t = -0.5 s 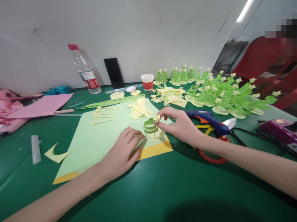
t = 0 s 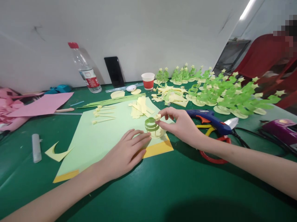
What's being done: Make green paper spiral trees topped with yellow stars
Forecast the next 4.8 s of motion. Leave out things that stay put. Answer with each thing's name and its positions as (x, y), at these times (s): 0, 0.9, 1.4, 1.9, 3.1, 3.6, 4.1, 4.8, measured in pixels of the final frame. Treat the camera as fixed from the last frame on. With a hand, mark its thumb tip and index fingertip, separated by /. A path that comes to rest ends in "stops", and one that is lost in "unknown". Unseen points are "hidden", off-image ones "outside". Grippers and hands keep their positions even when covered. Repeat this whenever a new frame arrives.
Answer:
green paper spiral tree with yellow star: (152, 126) (134, 138) (130, 142) (144, 131) (145, 132) (145, 132) (145, 133) (144, 117)
light green paper sheet: (115, 134) (113, 141) stops
left hand: (146, 149)/(154, 142) (136, 186)/(129, 196) (138, 184)/(129, 195) (137, 175)/(130, 184) (139, 127)/(142, 124) (141, 126)/(144, 125) (141, 127)/(143, 129) (135, 121)/(139, 120)
right hand: (157, 121)/(158, 123) (123, 131)/(126, 128) (130, 137)/(127, 137) (141, 121)/(144, 122) (137, 123)/(138, 124) (138, 121)/(138, 119) (133, 123)/(139, 123) (139, 112)/(139, 112)

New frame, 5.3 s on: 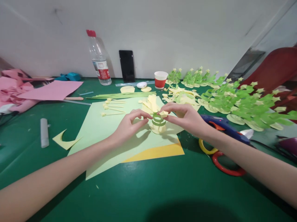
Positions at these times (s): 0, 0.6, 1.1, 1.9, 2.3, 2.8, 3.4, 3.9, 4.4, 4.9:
left hand: (150, 119)/(152, 121) (156, 118)/(157, 114) (157, 116)/(155, 115) (149, 129)/(154, 130) (149, 132)/(155, 134) (152, 129)/(153, 120) (152, 129)/(155, 121) (153, 128)/(154, 119) (150, 128)/(153, 114) (153, 129)/(154, 119)
right hand: (162, 118)/(158, 118) (163, 115)/(161, 113) (161, 117)/(162, 119) (159, 116)/(164, 119) (159, 110)/(160, 111) (158, 112)/(159, 111) (156, 113)/(158, 111) (157, 113)/(158, 111) stops

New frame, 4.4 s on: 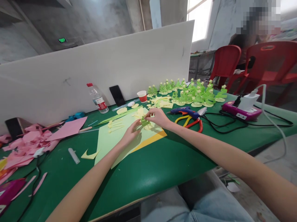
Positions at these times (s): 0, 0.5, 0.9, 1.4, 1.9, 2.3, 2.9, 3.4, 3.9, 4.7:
left hand: (142, 128)/(142, 119) (144, 128)/(144, 122) (141, 126)/(140, 124) (143, 131)/(147, 132) (143, 131)/(148, 131) (143, 131)/(148, 131) (144, 131)/(148, 131) (144, 131)/(148, 131) (143, 131)/(148, 131) (141, 126)/(139, 127)

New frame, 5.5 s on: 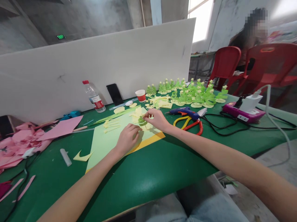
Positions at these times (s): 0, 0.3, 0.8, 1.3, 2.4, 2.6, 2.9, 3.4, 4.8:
left hand: (137, 132)/(142, 133) (136, 133)/(143, 132) (136, 133)/(143, 132) (137, 133)/(143, 132) (137, 133)/(144, 133) (138, 133)/(144, 133) (138, 133)/(144, 132) (138, 133)/(144, 133) (145, 109)/(146, 108)

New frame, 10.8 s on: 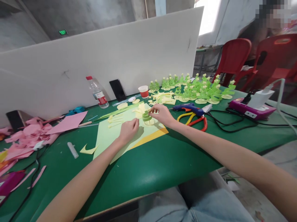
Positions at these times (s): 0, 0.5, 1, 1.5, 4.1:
left hand: (142, 122)/(141, 121) (137, 117)/(136, 116) (140, 117)/(140, 115) (142, 114)/(142, 112) (148, 111)/(147, 112)

